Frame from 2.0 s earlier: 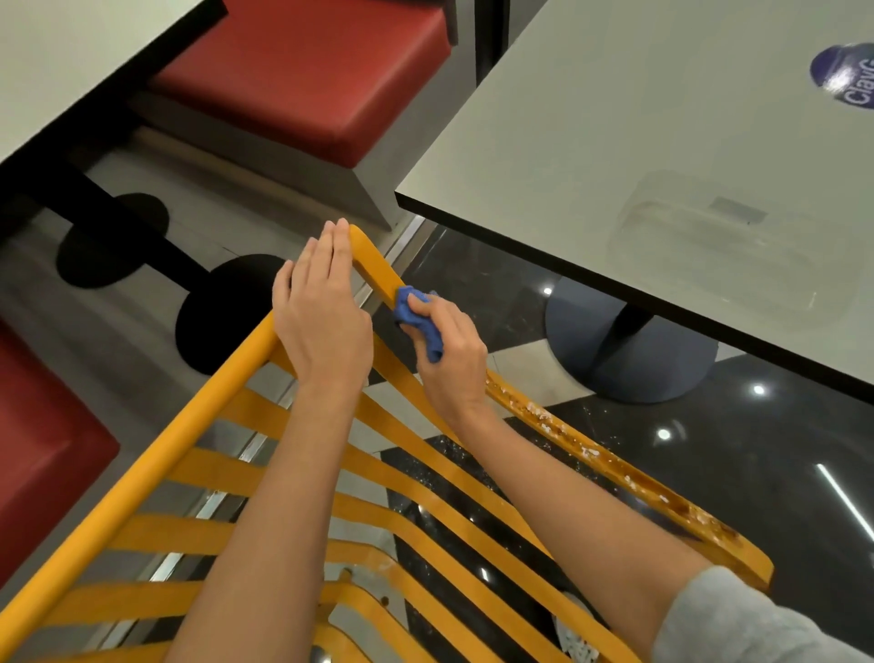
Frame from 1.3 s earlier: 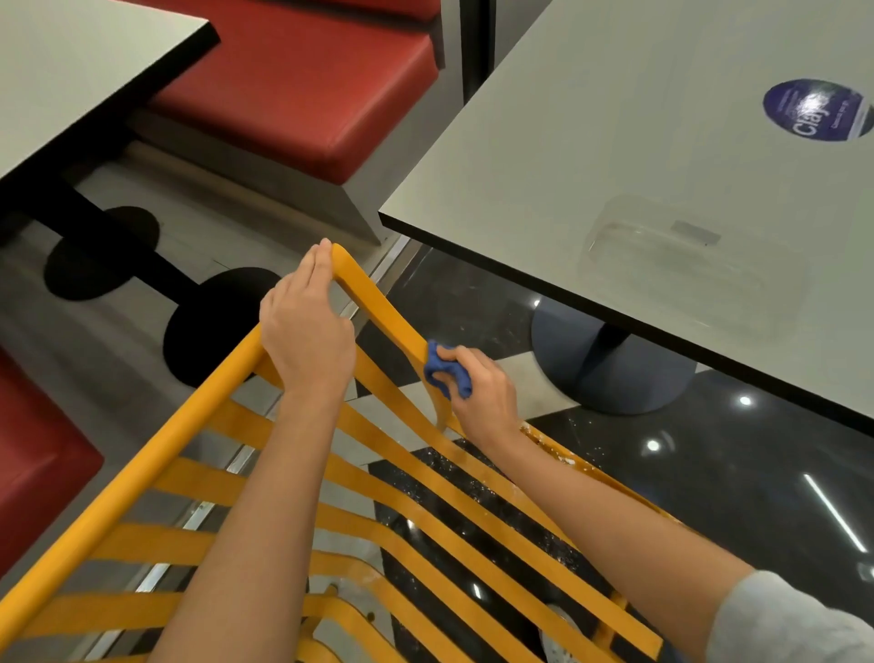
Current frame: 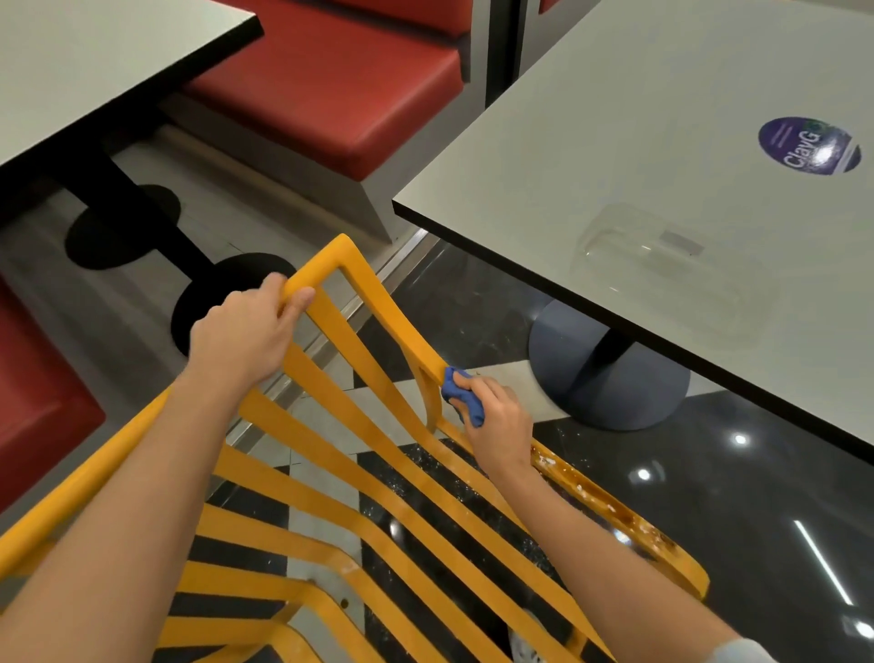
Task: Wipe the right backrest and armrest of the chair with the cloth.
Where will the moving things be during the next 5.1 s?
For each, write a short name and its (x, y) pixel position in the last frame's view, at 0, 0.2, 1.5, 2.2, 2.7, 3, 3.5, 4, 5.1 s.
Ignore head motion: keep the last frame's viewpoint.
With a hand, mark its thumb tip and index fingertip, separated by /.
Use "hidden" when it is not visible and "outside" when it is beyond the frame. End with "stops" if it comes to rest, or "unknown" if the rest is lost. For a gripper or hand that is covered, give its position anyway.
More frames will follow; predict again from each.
blue cloth: (462, 395) (458, 388) (478, 408) (487, 396) (508, 413) (506, 420) (523, 426) (499, 406) (497, 419)
left hand: (314, 285)/(286, 287) (383, 317)/(385, 262) (421, 384)/(446, 362) (423, 380)/(446, 364) (427, 384)/(448, 365) (427, 381)/(449, 366) (432, 382)/(450, 368) (432, 381)/(449, 367) (438, 371)/(451, 360)
right hand: (451, 405)/(459, 378) (449, 397)/(457, 370) (469, 415)/(472, 389) (470, 388)/(478, 381) (486, 404)/(494, 398) (486, 415)/(496, 406) (499, 415)/(509, 408) (481, 403)/(478, 385) (483, 423)/(479, 405)

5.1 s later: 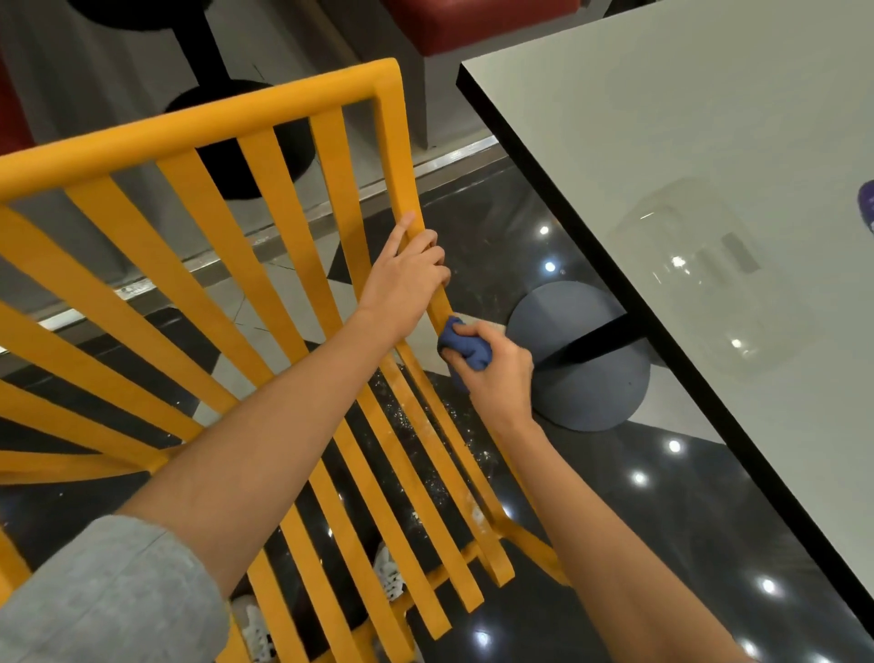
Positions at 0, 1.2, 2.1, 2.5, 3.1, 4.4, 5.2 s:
blue cloth: (464, 350) (513, 379) (476, 351) (512, 415) (530, 454) (548, 470) (533, 446)
left hand: (426, 277)/(444, 274) (425, 335)/(471, 292) (413, 335)/(467, 290) (459, 387)/(488, 339) (448, 393)/(488, 338) (480, 375)/(484, 334) (479, 378)/(483, 334)
right hand: (449, 347)/(453, 329) (496, 356)/(509, 355) (450, 337)/(472, 336) (485, 402)/(505, 403) (508, 451)/(522, 442) (521, 457)/(538, 456) (512, 444)/(517, 421)

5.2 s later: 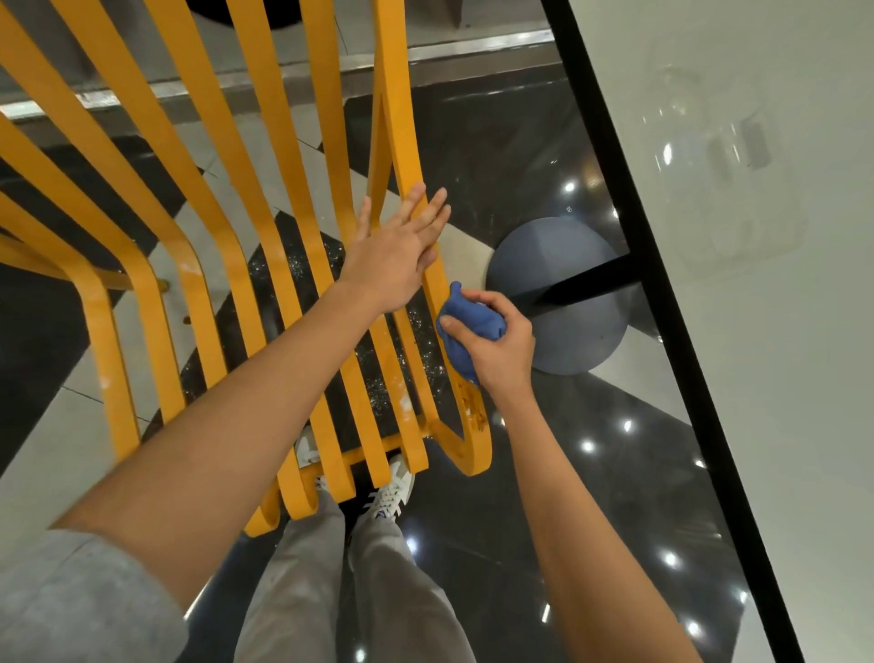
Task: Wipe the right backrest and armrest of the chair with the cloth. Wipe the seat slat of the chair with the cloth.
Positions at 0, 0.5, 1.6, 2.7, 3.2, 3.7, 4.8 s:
blue cloth: (470, 328) (470, 309) (443, 335) (489, 353) (444, 389) (423, 398) (455, 394)
left hand: (430, 244)/(446, 197) (433, 243)/(446, 194) (421, 242)/(447, 198) (473, 273)/(484, 273) (434, 375)/(450, 369) (402, 394)/(407, 379) (475, 385)/(461, 391)
right hand: (447, 320)/(460, 300) (453, 283)/(444, 297) (437, 343)/(436, 308) (471, 355)/(482, 321) (449, 393)/(470, 346) (467, 456)/(475, 424) (476, 454)/(475, 430)

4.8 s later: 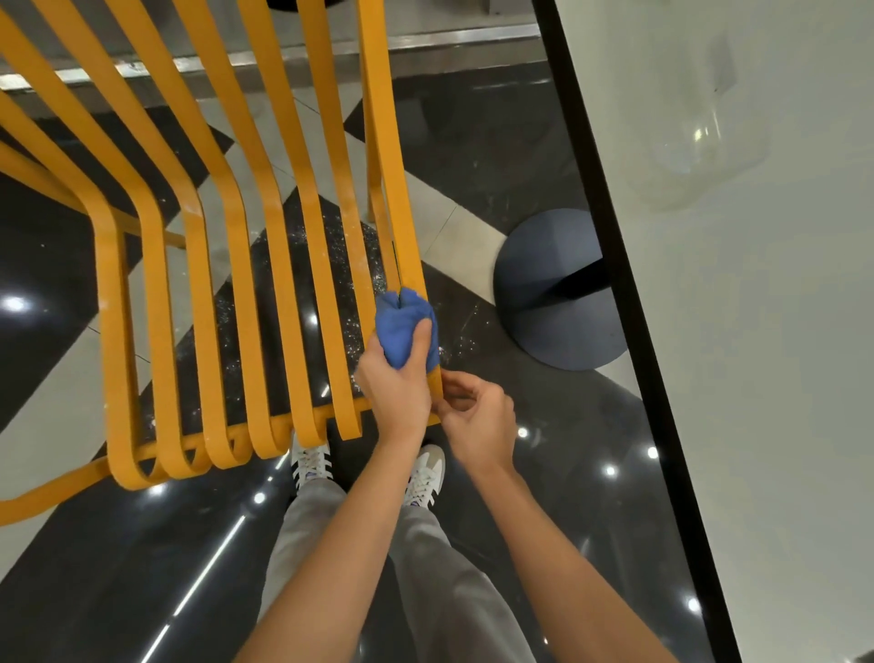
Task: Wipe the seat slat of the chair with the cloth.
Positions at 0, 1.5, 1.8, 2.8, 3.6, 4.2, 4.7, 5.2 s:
blue cloth: (406, 328) (410, 326) (418, 235) (401, 301) (399, 308) (437, 204) (425, 225) (428, 247)
left hand: (425, 320)/(414, 328) (433, 322)/(416, 318) (427, 244)/(399, 195) (390, 277)/(424, 276) (412, 310)/(405, 291) (418, 288)/(388, 242) (414, 302)/(395, 250) (400, 292)/(397, 251)
right hand: (427, 397)/(430, 374) (427, 398)/(430, 387) (419, 397)/(429, 387) (419, 398)/(431, 392) (427, 381)/(450, 350) (440, 180)/(443, 185) (410, 207)/(423, 199) (409, 225)/(419, 220)

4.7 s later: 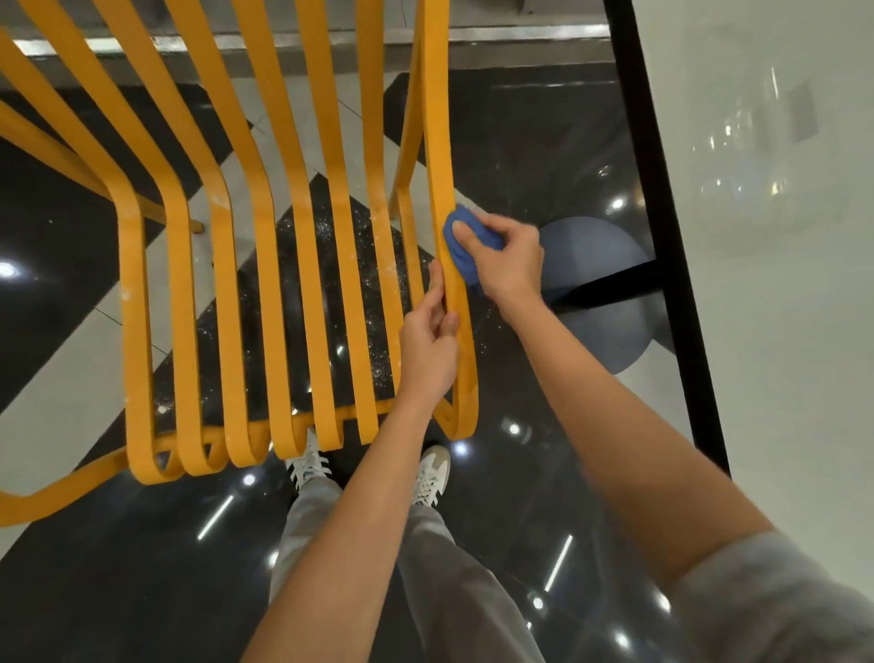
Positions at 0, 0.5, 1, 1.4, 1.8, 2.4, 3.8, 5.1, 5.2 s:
blue cloth: (470, 243) (472, 266) (478, 338) (486, 407) (481, 399) (482, 366) (440, 296) (421, 154) (430, 192)
left hand: (454, 320)/(437, 266) (441, 310)/(439, 268) (445, 308)/(438, 274) (457, 316)/(436, 271) (455, 317)/(436, 274) (456, 320)/(437, 278) (480, 381)/(437, 352) (473, 334)/(438, 279) (474, 332)/(442, 278)
right hand: (458, 225)/(469, 216) (455, 243)/(464, 237) (458, 334)/(476, 312) (469, 416)/(486, 391) (463, 415)/(479, 386) (462, 372)/(480, 350) (461, 299)/(436, 313) (436, 175)/(415, 133) (442, 215)/(419, 181)

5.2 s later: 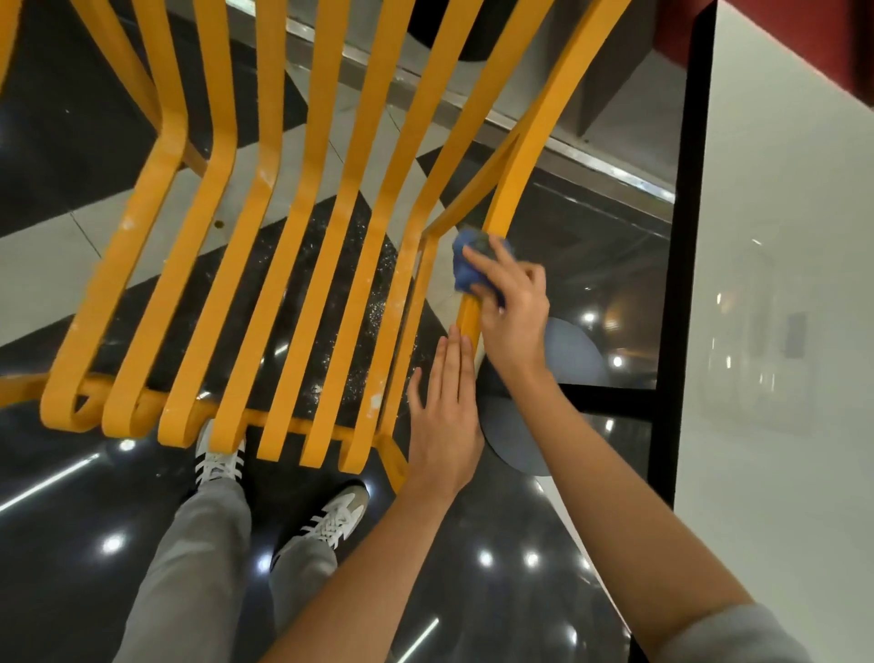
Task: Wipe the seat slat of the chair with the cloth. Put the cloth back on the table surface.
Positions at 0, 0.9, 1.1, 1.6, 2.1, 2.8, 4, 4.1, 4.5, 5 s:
blue cloth: (478, 261) (486, 246) (475, 272) (454, 301) (251, 186) hidden (478, 68) (581, 123) outside (822, 304)
left hand: (467, 400)/(458, 340) (464, 396)/(460, 339) (469, 395)/(461, 342) (366, 323)/(370, 309) (176, 17)/(308, 125) unknown
right hand: (480, 284)/(474, 248) (492, 268)/(486, 236) (471, 300)/(460, 266) (494, 282)/(453, 277) (196, 11)/(314, 115) unknown

